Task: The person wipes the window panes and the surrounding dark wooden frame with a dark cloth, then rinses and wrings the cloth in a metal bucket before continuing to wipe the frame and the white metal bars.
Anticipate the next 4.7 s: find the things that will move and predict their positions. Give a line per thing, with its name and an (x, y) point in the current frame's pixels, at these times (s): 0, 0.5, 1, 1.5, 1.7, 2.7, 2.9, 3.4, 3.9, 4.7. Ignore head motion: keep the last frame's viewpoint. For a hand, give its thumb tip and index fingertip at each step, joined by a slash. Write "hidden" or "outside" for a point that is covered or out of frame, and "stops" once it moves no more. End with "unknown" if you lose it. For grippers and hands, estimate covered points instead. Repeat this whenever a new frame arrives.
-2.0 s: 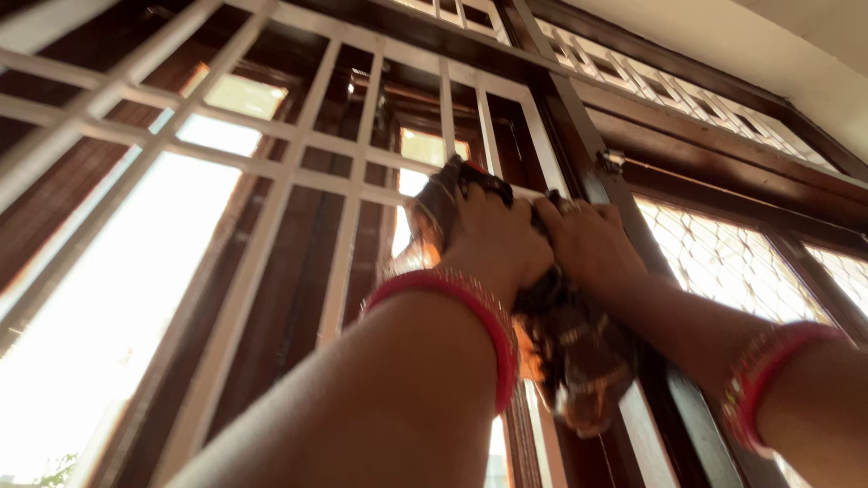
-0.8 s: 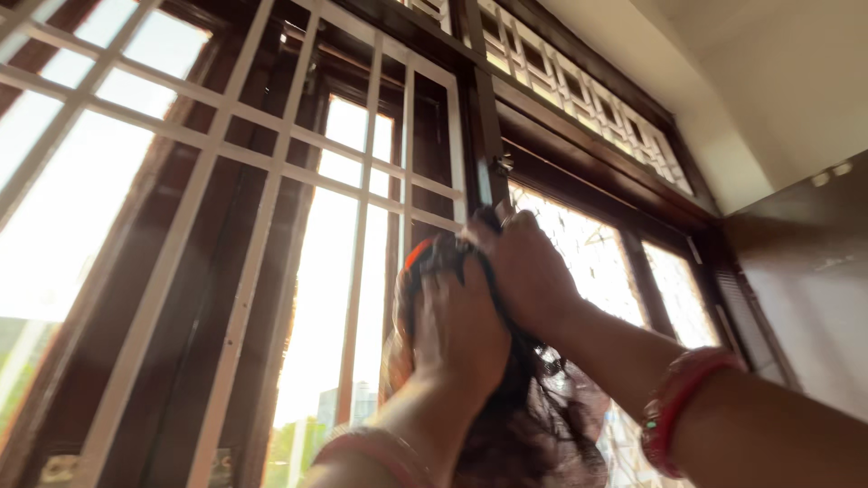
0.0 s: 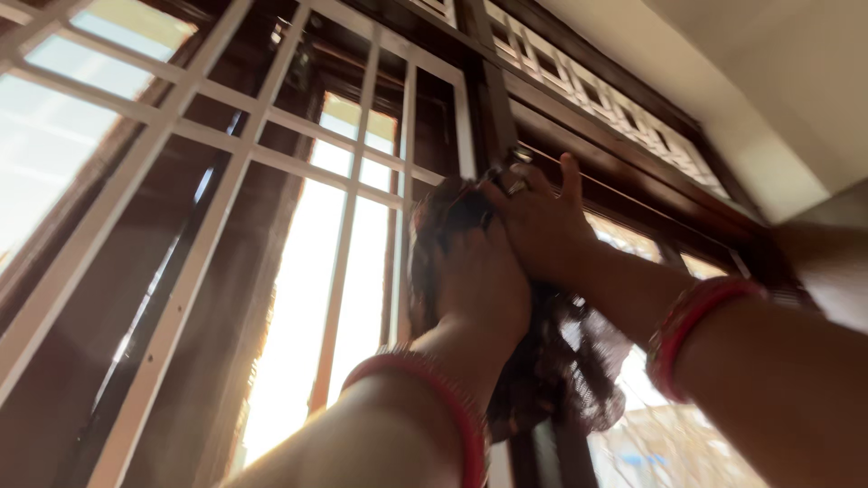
dark cloth with orange trim: (515, 312) (525, 286) (530, 415) outside outside hidden hidden hidden hidden hidden
left hand: (506, 268)/(488, 227) (516, 235)/(485, 184) (513, 347)/(486, 274) outside outside unknown
right hand: (493, 232)/(483, 183) (499, 196)/(495, 165) (504, 304)/(498, 262) outside outside unknown

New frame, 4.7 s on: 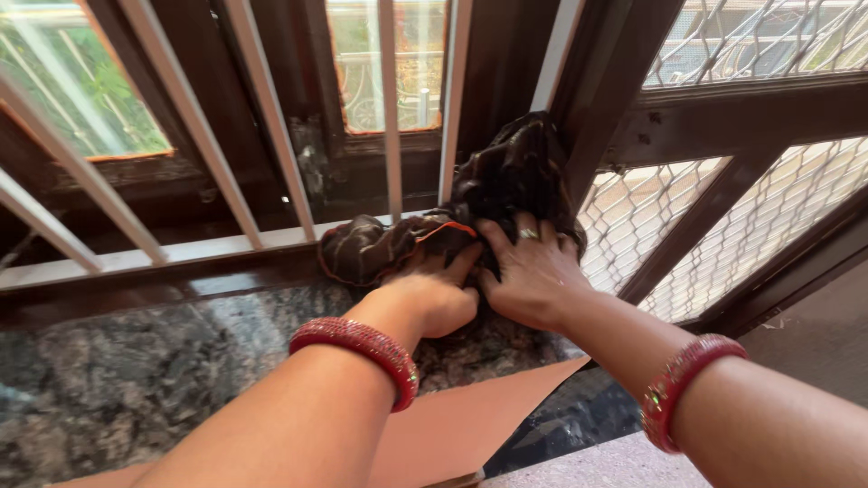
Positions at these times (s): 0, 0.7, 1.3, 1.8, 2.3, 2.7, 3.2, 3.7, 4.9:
dark cloth with orange trim: (468, 210) (349, 294) (330, 261) (516, 232) (386, 283) (236, 240) (268, 276) (388, 287) outside
left hand: (472, 293)/(474, 242) (323, 363)/(340, 305) (360, 332)/(354, 265) (526, 300)/(528, 248) (354, 394)/(368, 297) (235, 291)/(224, 198) (289, 329)/(240, 255) (375, 337)/(354, 278) outside
right hand: (479, 276)/(486, 221) (332, 351)/(357, 295) (355, 315)/(368, 257) (527, 291)/(546, 235) (371, 350)/(390, 289) (259, 274)/(261, 220) (273, 313)/(285, 257) (393, 320)/(412, 270) outside

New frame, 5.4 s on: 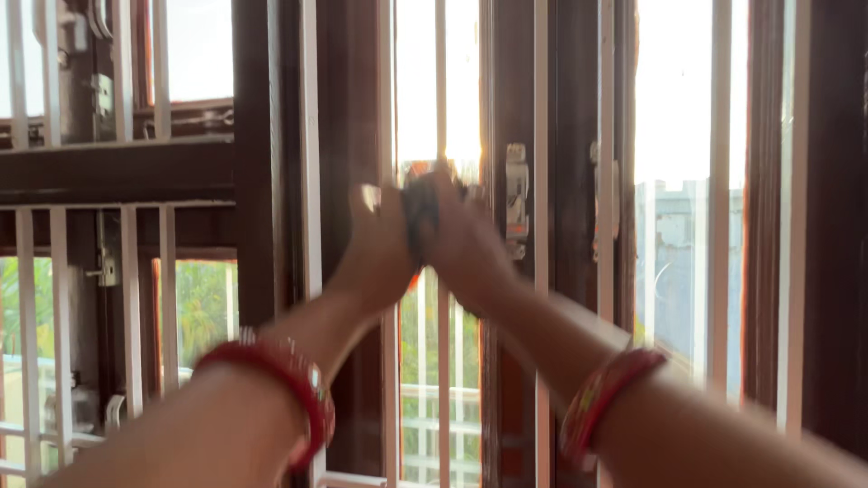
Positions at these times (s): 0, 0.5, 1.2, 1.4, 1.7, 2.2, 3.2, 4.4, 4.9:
dark cloth with orange trim: (423, 210) (428, 310) (472, 111) (490, 177) (488, 298) (468, 448) (404, 443) (473, 443) outside
left hand: (430, 232)/(409, 197) (418, 310)/(409, 270) (460, 127)/(438, 86) (475, 201)/(455, 158) (485, 321)/(469, 282) (439, 456)/(438, 413) (353, 449)/(364, 411) (462, 464)/(465, 425) outside/(484, 482)
right hand: (421, 225)/(426, 185) (442, 295)/(440, 257) (462, 116)/(480, 80) (481, 183)/(501, 153) (481, 305)/(502, 285) (459, 470)/(461, 413) outside/(367, 447) outside/(490, 445) outside

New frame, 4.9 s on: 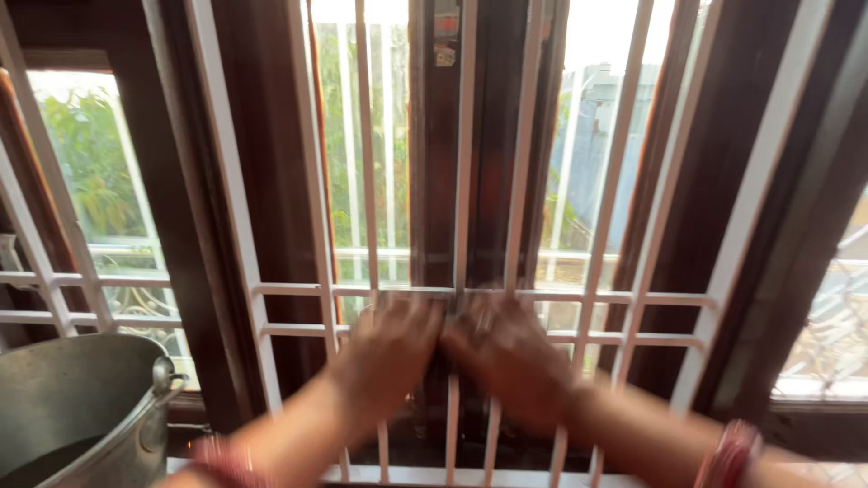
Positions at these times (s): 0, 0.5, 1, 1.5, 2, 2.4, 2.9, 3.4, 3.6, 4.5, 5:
dark cloth with orange trim: (445, 325) (497, 86) (432, 286) (386, 230) (435, 310) (479, 430) outside (480, 361) (486, 304) (500, 478) (521, 334)
left hand: (411, 333)/(424, 284) (482, 131)/(496, 45) (413, 323)/(439, 271) (359, 287)/(384, 223) (416, 383)/(429, 318) outside/(463, 437) outside/(465, 487) (467, 421)/(474, 336) (473, 331)/(467, 253) outside (469, 423)/(489, 349)
right hand: (452, 340)/(441, 310) (482, 147)/(499, 53) (451, 344)/(444, 283) (391, 303)/(387, 238) (429, 403)/(435, 325) outside/(466, 447) outside (493, 425)/(498, 378) (485, 338)/(481, 275) outside (523, 433)/(521, 367)

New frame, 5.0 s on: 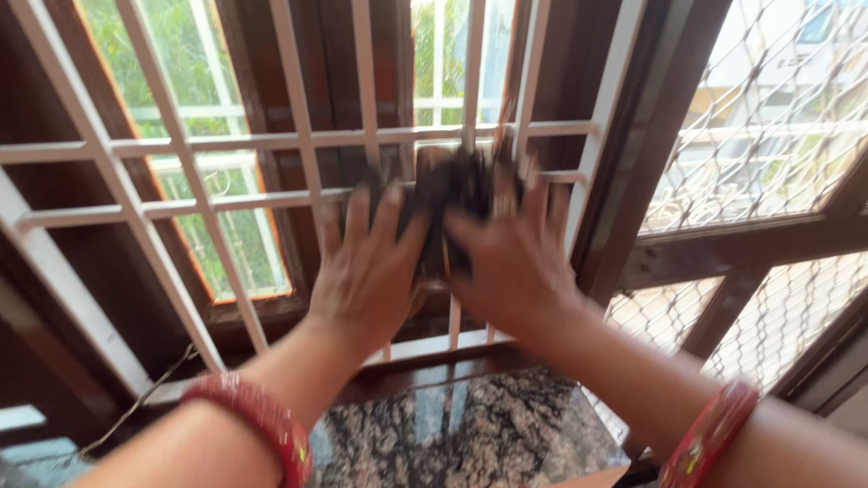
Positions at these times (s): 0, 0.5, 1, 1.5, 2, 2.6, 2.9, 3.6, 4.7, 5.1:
dark cloth with orange trim: (445, 203) (410, 136) (448, 304) (437, 346) (391, 361) (360, 378) (333, 346) (274, 219) (367, 372) (329, 382)
left hand: (408, 279)/(419, 219) (393, 225)/(398, 148) (416, 349)/(443, 303) (380, 408)/(405, 353) (348, 427)/(358, 364) (321, 449)/(341, 388) (294, 406)/(307, 341) (264, 287)/(254, 246) (346, 416)/(341, 380) (321, 420)/(313, 390)
right hand: (451, 278)/(446, 230) (413, 221)/(417, 159) (449, 365)/(459, 301) (419, 411)/(430, 350) (382, 408)/(397, 375) (362, 446)/(377, 401) (336, 410)/(338, 377) (289, 300)/(281, 251) (371, 414)/(382, 373) (343, 421)/(348, 379)

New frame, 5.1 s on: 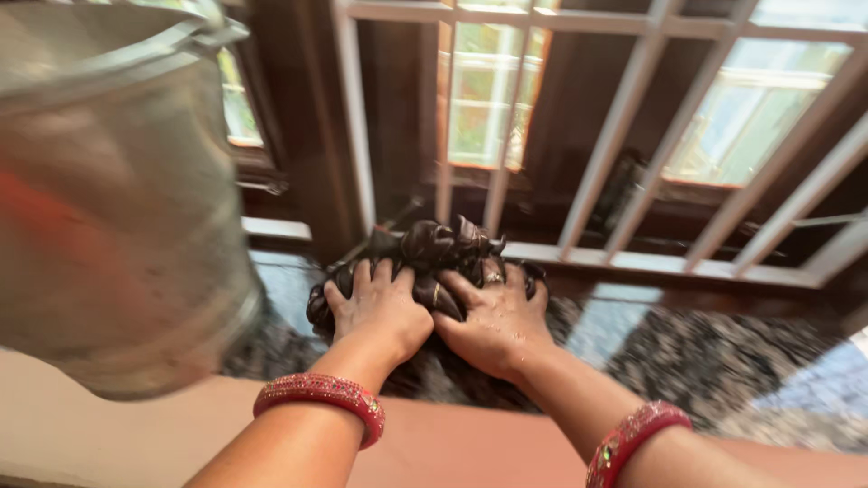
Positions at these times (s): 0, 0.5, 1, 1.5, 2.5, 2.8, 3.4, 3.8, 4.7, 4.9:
dark cloth with orange trim: (427, 271) (672, 288) (795, 342) (486, 291) (672, 291) (638, 320) outside outside (124, 208) (169, 241)
left hand: (414, 308)/(408, 276) (646, 317)/(633, 281) (769, 392)/(746, 335) (454, 317)/(436, 276) (667, 318)/(633, 282) (614, 354)/(591, 312) outside unknown
right hand: (440, 316)/(448, 273) (682, 339)/(692, 286) (780, 407)/(812, 346) (455, 351)/(490, 296) (667, 358)/(683, 298) (615, 387)/(650, 327) outside unknown

